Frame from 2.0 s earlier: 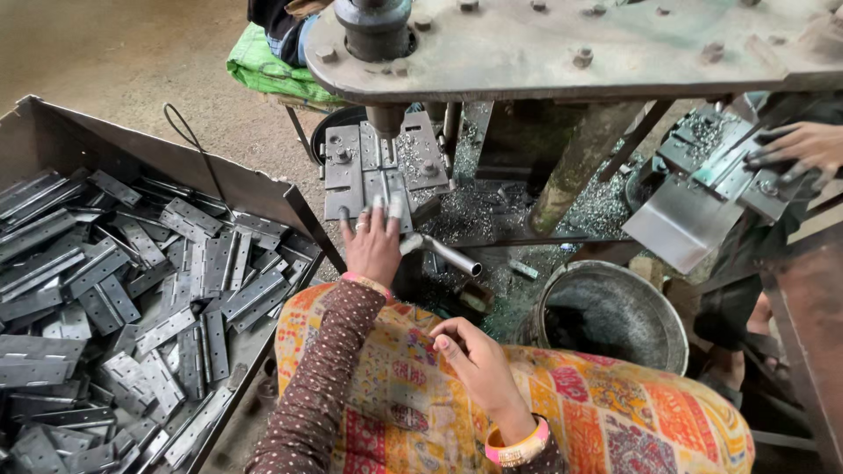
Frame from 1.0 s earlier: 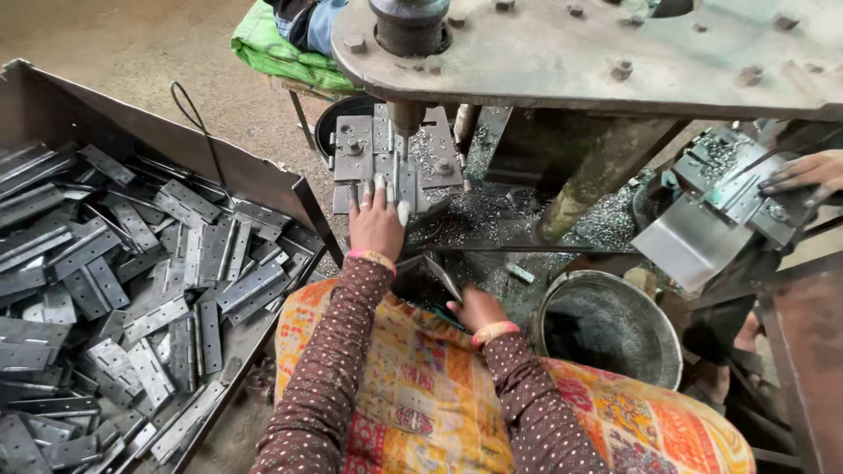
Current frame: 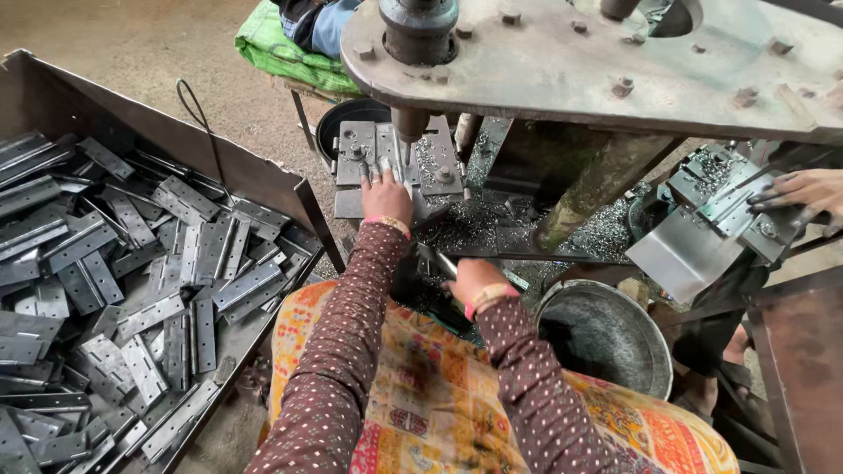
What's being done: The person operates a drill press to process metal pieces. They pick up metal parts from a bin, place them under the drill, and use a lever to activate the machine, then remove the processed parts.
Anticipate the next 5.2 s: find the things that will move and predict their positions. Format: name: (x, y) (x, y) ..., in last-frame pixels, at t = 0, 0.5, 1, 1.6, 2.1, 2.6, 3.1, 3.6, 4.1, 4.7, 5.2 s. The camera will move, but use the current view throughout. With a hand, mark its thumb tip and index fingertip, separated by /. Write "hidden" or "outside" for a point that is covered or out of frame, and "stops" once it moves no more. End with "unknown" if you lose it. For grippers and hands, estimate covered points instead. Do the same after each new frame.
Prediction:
steel hinge: (395, 155) (394, 149) (395, 140) (394, 137) (402, 187) (417, 204) (378, 182) (398, 179) (398, 167) (397, 159) (394, 148)
left hand: (401, 190)/(394, 190) (392, 192)/(388, 191) (392, 171)/(388, 176) (389, 172)/(385, 173) (396, 230)/(393, 204) (417, 232)/(417, 216) (382, 195)/(382, 178) (408, 204)/(394, 197) (399, 208)/(391, 197) (396, 196)/(391, 191) (398, 188)/(394, 187)
right hand: (449, 287)/(467, 289) (447, 283)/(466, 281) (450, 296)/(468, 301) (444, 295)/(467, 297) (464, 258)/(470, 257) (464, 257)/(471, 253) (462, 259)/(469, 256) (451, 263)/(468, 256) (445, 294)/(466, 290) (451, 296)/(471, 299) (449, 299)/(469, 301)

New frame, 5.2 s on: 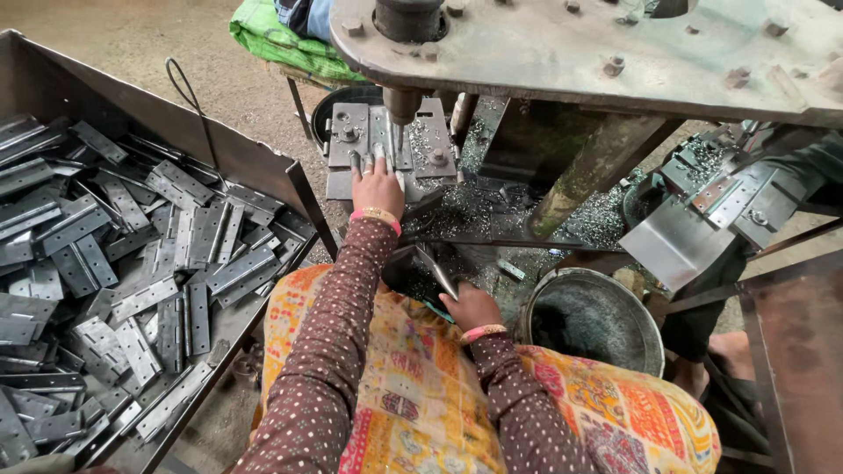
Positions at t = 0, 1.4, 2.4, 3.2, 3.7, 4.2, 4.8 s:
metal drill press lever: (439, 274) (435, 271) (441, 255) (443, 259) (442, 261) (442, 263) (440, 281)
steel hinge: hidden hidden (152, 325) (368, 160) (391, 180) (396, 176) (396, 173)
left hand: (393, 182)/(389, 181) (382, 177)/(379, 173) (165, 354)/(155, 346) (356, 193)/(349, 181) (401, 206)/(369, 187) (397, 199)/(392, 192) (392, 198)/(386, 191)
right hand: (441, 294)/(461, 297) (438, 292)/(463, 295) (449, 277)/(468, 273) (448, 283)/(467, 282) (445, 284)/(465, 283) (447, 286)/(466, 281) (447, 299)/(466, 299)

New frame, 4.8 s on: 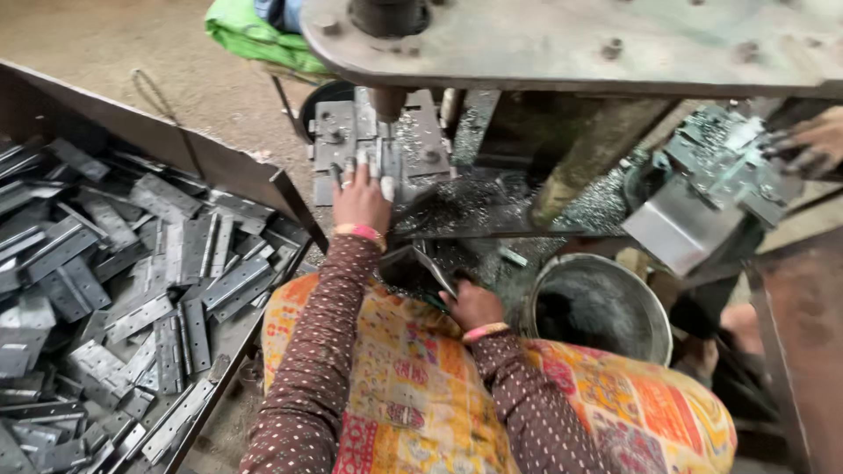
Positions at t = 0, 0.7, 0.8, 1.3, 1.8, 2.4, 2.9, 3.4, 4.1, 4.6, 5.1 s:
metal drill press lever: (435, 271) (434, 265) (433, 263) (430, 265) (433, 269) (434, 237) (432, 235) (427, 236) (434, 241) (433, 251) (435, 259)
steel hinge: (379, 165) (375, 147) (374, 145) (370, 139) (374, 127) (391, 187) (382, 165) (380, 170) (379, 151) (377, 144) (375, 133)
left hand: (377, 191)/(371, 184) (379, 186)/(369, 185) (375, 184)/(368, 179) (373, 180)/(370, 183) (368, 161)/(365, 160) (390, 219)/(389, 197) (379, 174)/(370, 163) (391, 196)/(375, 182) (380, 181)/(375, 170) (380, 180)/(375, 175) (380, 175)/(376, 171)
right hand: (443, 289)/(462, 287) (441, 286)/(459, 284) (441, 285)/(458, 281) (439, 288)/(458, 288) (446, 290)/(463, 293) (452, 212)/(466, 215) (454, 218)/(463, 220) (436, 232)/(456, 233) (449, 265)/(459, 261) (444, 278)/(460, 277) (443, 284)/(460, 283)

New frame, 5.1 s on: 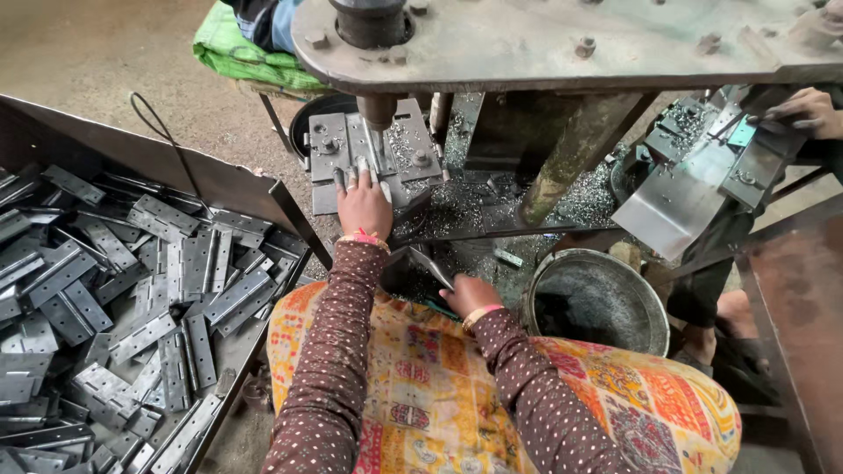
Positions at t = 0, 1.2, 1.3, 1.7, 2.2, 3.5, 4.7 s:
metal drill press lever: (432, 269) (432, 274) (432, 264) (441, 253) (442, 252) (436, 262) (437, 272)
steel hinge: (370, 149) (354, 138) (368, 130) stops
steel hinge: (173, 369) hidden hidden (144, 369) (150, 361) (222, 231) (379, 176)
left hand: (376, 188)/(372, 185) (359, 194)/(355, 195) (344, 201)/(342, 194) (184, 361)/(167, 357) (191, 362)/(155, 355) (239, 245)/(231, 241) (382, 209)/(377, 204)
right hand: (441, 293)/(457, 292) (439, 294)/(464, 297) (438, 288)/(462, 288) (454, 278)/(480, 274) (453, 276)/(478, 273) (445, 287)/(465, 285) (446, 295)/(465, 298)

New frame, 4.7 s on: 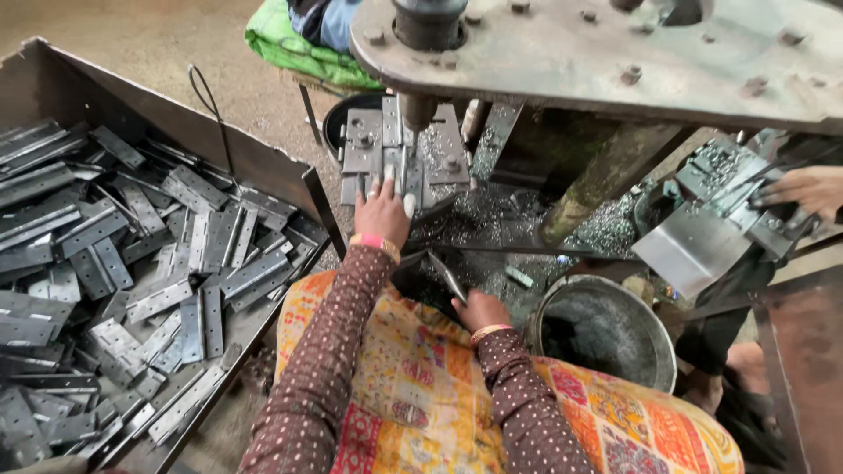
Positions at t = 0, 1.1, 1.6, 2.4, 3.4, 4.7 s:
metal drill press lever: (447, 276) (438, 278) (444, 281) (441, 252) (435, 261) (439, 272)
steel hinge: (402, 174) (391, 146) (394, 140) (424, 208) (394, 179) (393, 147)
left hand: (400, 207)/(396, 201) (397, 190)/(393, 194) (392, 176)/(390, 181) (409, 218)/(407, 206) (399, 212)/(390, 203) (396, 181)/(391, 180)
right hand: (453, 300)/(470, 306) (445, 296)/(465, 301) (452, 303)/(471, 305) (458, 236)/(477, 241) (432, 278)/(460, 267) (443, 299)/(462, 299)

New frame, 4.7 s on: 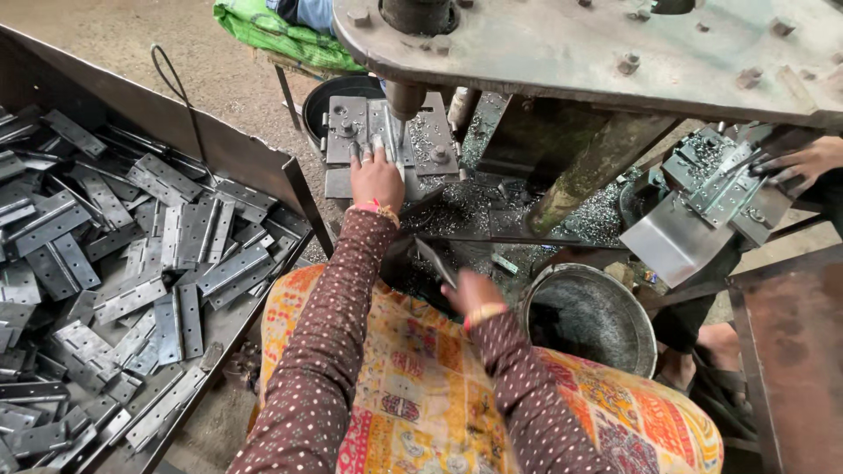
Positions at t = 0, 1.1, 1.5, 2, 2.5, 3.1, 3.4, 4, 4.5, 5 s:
metal drill press lever: (437, 263) (458, 252) (460, 248) (460, 250) (460, 254) (455, 255) (453, 256) (452, 269) stops
steel hinge: (389, 136) (403, 120) (403, 120) (403, 120) (403, 120) (403, 120) (403, 120) (403, 120) hidden hidden
steel hinge: (136, 338) (136, 338) (136, 338) (146, 334) (178, 326) (393, 166) (422, 184) (417, 170) (410, 156) (409, 156)
left hand: (393, 171)/(387, 170) (286, 230)/(274, 219) (214, 323)/(182, 320) (229, 314)/(188, 309) (199, 324)/(195, 324) (391, 198)/(388, 170) (424, 213)/(401, 189) (406, 203)/(400, 192) (404, 190)/(398, 184) (402, 193)/(396, 188)
right hand: (442, 290)/(460, 290) (465, 279)/(491, 279) (468, 274)/(496, 275) (466, 276)/(492, 275) (467, 280)/(490, 279) (460, 281)/(482, 280) (459, 282)/(478, 279) (456, 294)/(473, 295) (460, 286)/(480, 287) (454, 297)/(474, 301)

